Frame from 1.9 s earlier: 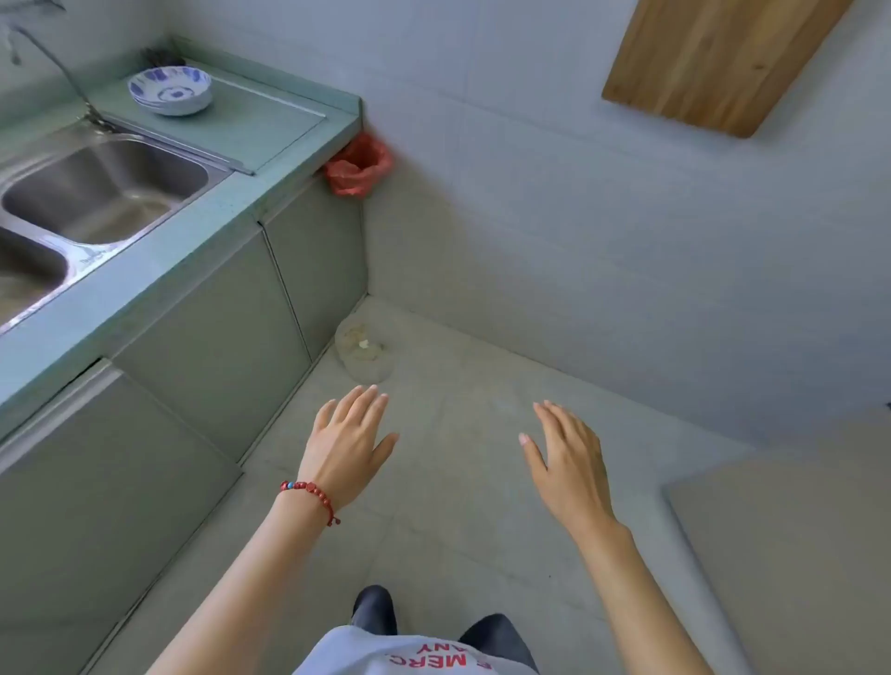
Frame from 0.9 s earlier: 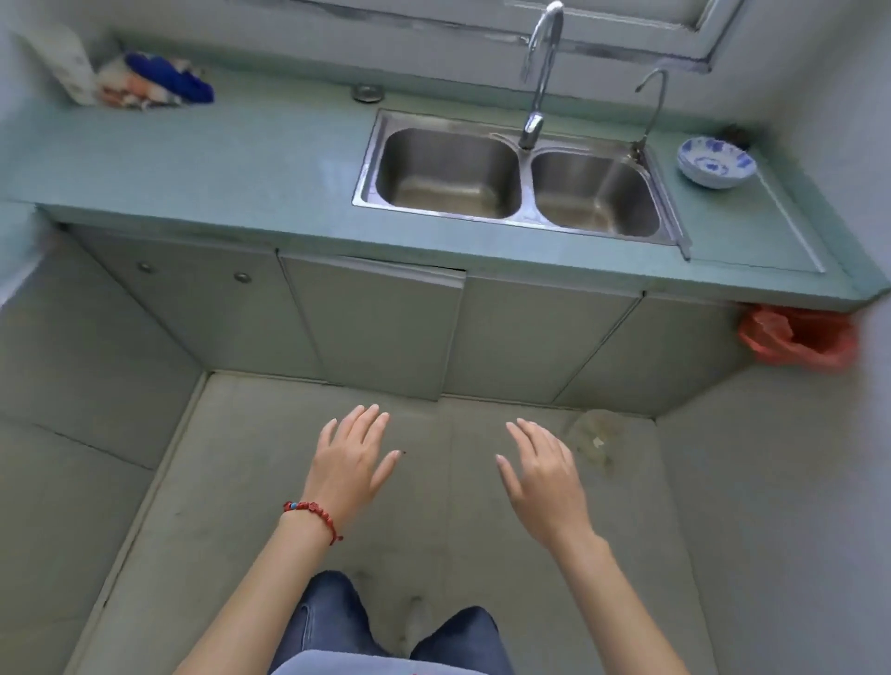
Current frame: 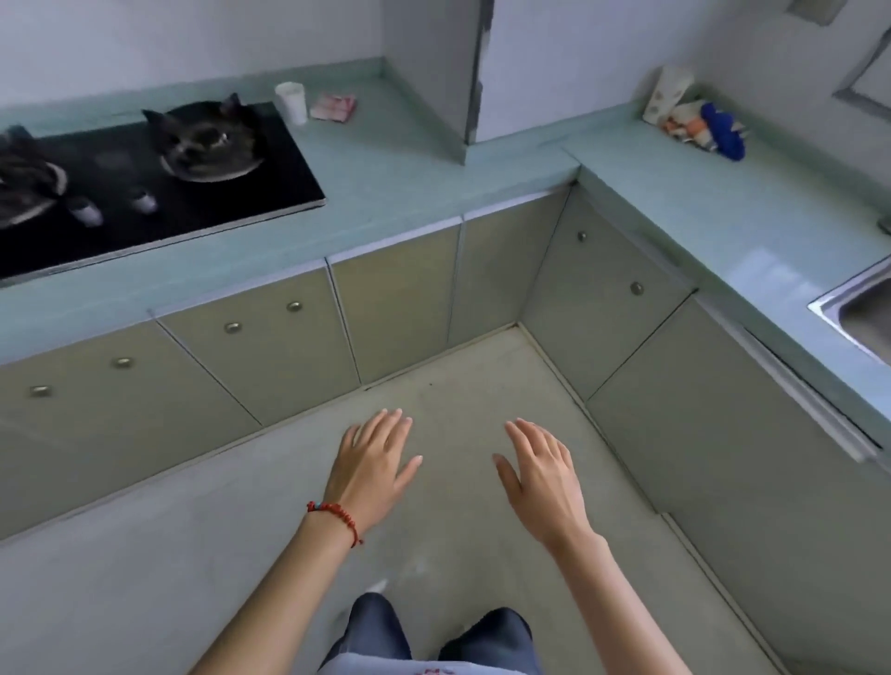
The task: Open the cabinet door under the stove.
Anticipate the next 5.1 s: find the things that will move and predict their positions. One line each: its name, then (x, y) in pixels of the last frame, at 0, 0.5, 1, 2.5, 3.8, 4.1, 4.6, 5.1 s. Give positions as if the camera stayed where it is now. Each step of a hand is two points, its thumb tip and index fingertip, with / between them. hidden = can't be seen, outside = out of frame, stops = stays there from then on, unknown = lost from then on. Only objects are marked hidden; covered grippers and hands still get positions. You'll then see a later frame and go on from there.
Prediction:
cabinet door, left-hinged: (104, 418) (104, 418) (104, 418) (96, 383) (63, 400) (61, 408) (52, 421) (61, 442)
cabinet door, right-hinged: (271, 345) (271, 345) (271, 345) (285, 324) (301, 323) (299, 331) (308, 339) (319, 348)
left hand: (415, 453)/(401, 433) (204, 482)/(200, 463) (120, 442)/(118, 433) (125, 321)/(134, 316) (131, 355)/(128, 361) (125, 368)/(115, 379) (105, 404)/(99, 417) (78, 437)/(72, 450)
right hand: (498, 453)/(509, 432) (284, 460)/(308, 436) (191, 413)/(220, 398) (170, 313)/(164, 306) (173, 344)/(184, 352) (182, 355)/(191, 360) (209, 373)/(218, 379) (249, 387)/(256, 392)

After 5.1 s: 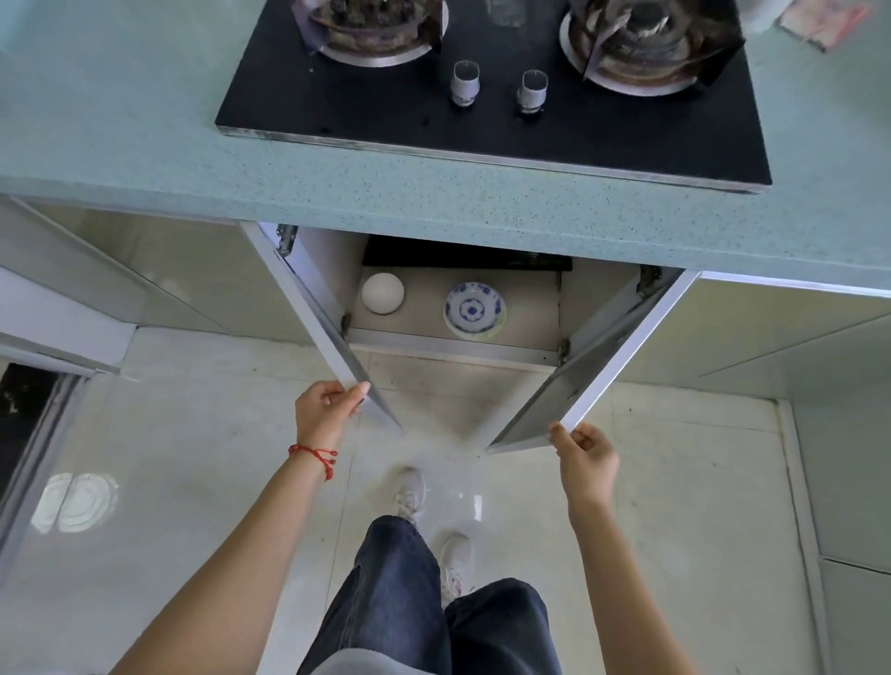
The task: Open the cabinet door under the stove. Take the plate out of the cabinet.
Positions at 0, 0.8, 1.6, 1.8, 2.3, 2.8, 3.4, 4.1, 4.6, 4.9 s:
cabinet door, left-hinged: (323, 331) (311, 346) (287, 359) (251, 354) stops
cabinet door, right-hinged: (599, 365) (613, 413) (633, 429) (613, 374) stops
left hand: (366, 381)/(356, 393) (308, 413)/(298, 420) (255, 455)/(257, 476) (283, 476)/(295, 486) (349, 493)/(344, 454) (429, 397)/(414, 377) (454, 331)/(442, 316) (469, 306)/(459, 293) (472, 312)/(463, 300) (458, 311)/(453, 303)
right hand: (554, 423)/(564, 441) (627, 475)/(628, 479) (635, 522)/(646, 515) (561, 523)/(564, 511) (467, 497)/(488, 465) (531, 398)/(544, 375) (532, 328)/(540, 315) (511, 309)/(518, 298) (504, 315)/(506, 306) (503, 312)/(508, 305)

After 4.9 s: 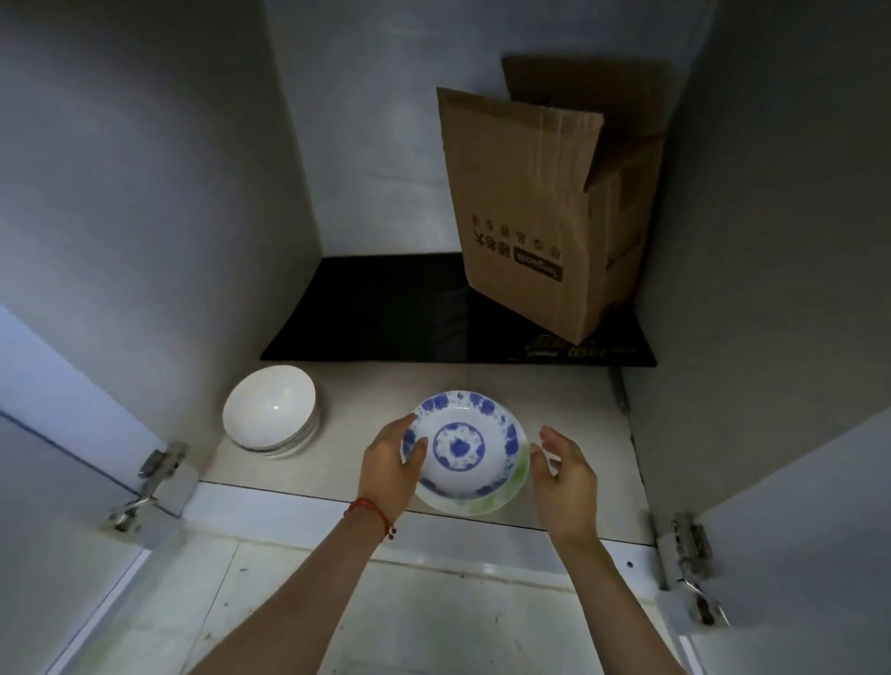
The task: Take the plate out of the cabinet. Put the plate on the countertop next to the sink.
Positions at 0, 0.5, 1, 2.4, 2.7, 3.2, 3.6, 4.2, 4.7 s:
blue and white floral plate: (461, 445) (459, 445) (460, 444) (463, 439) (471, 441) (573, 450) (654, 490) hidden hidden
left hand: (423, 439)/(415, 421) (414, 437)/(406, 423) (408, 446)/(423, 441) (386, 443)/(377, 420) (373, 444)/(370, 412) (462, 460)/(475, 417) (477, 495)/(498, 410) unknown
right hand: (533, 445)/(541, 427) (518, 450)/(523, 436) (507, 451)/(505, 438) (553, 448)/(550, 408) (572, 452)/(571, 405) (696, 491)/(687, 437) (857, 583)/(837, 490) unknown

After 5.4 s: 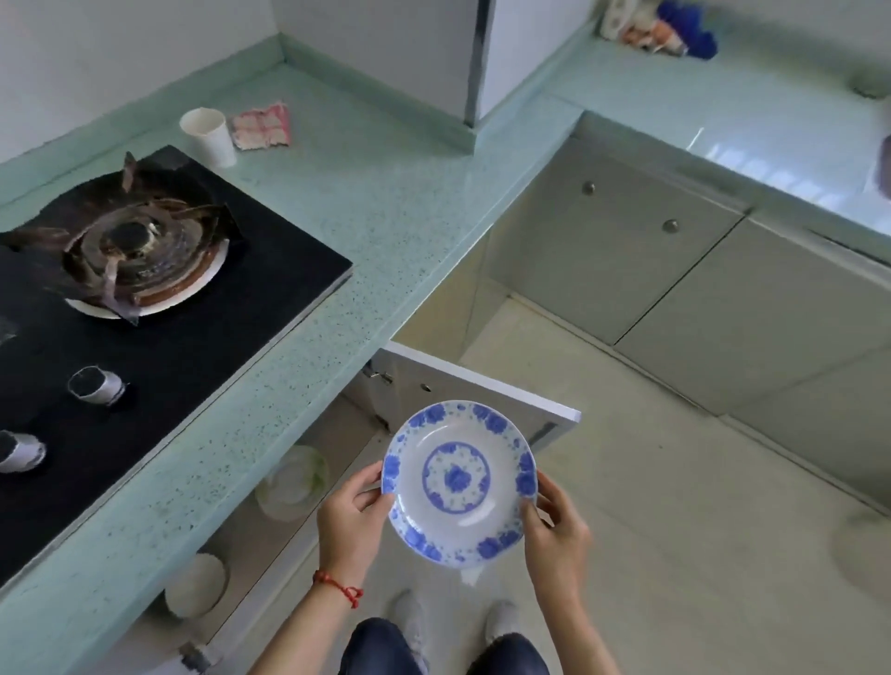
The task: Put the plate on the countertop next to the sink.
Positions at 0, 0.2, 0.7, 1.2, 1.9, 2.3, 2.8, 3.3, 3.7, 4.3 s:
blue and white floral plate: (458, 482) (523, 493) (721, 581) outside outside outside outside outside (822, 121) (776, 112)
left hand: (395, 493)/(389, 463) (456, 495)/(452, 460) (637, 546)/(642, 511) (815, 606)/(829, 570) (890, 392)/outside (881, 298)/outside outside (839, 170)/(839, 155) (774, 121)/(773, 109) (735, 113)/(731, 104)
right hand: (524, 501)/(527, 468) (591, 523)/(601, 490) (797, 642)/(822, 614) outside outside outside outside outside (864, 135)/(869, 128) (815, 122)/(818, 118)

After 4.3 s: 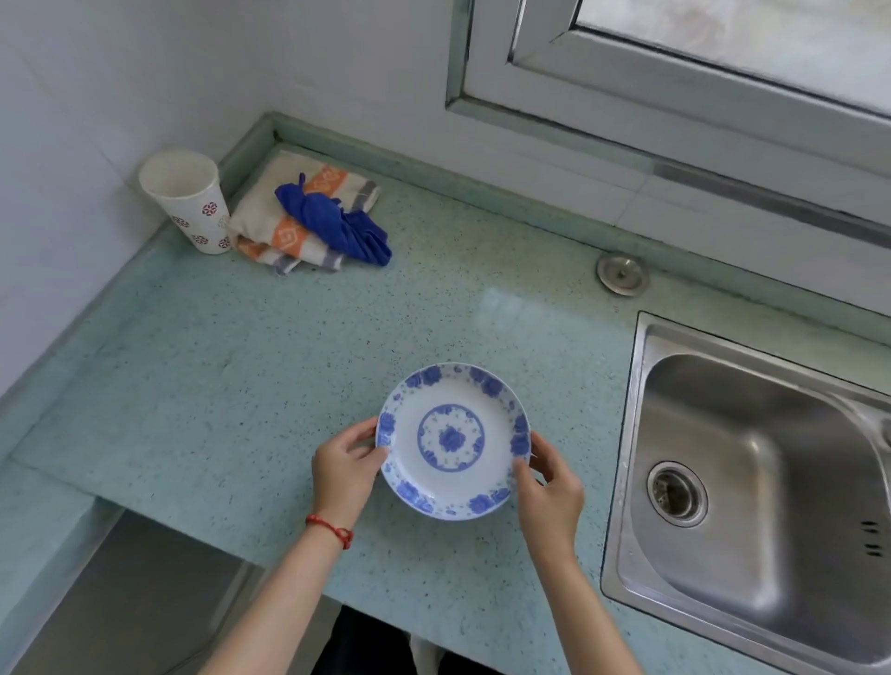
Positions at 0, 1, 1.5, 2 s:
left hand: (385, 450)/(383, 420) (386, 432)/(382, 402) (387, 430)/(379, 402) (386, 440)/(378, 415)
right hand: (516, 456)/(527, 430) (511, 437)/(522, 413) (510, 437)/(524, 413) (508, 456)/(521, 432)

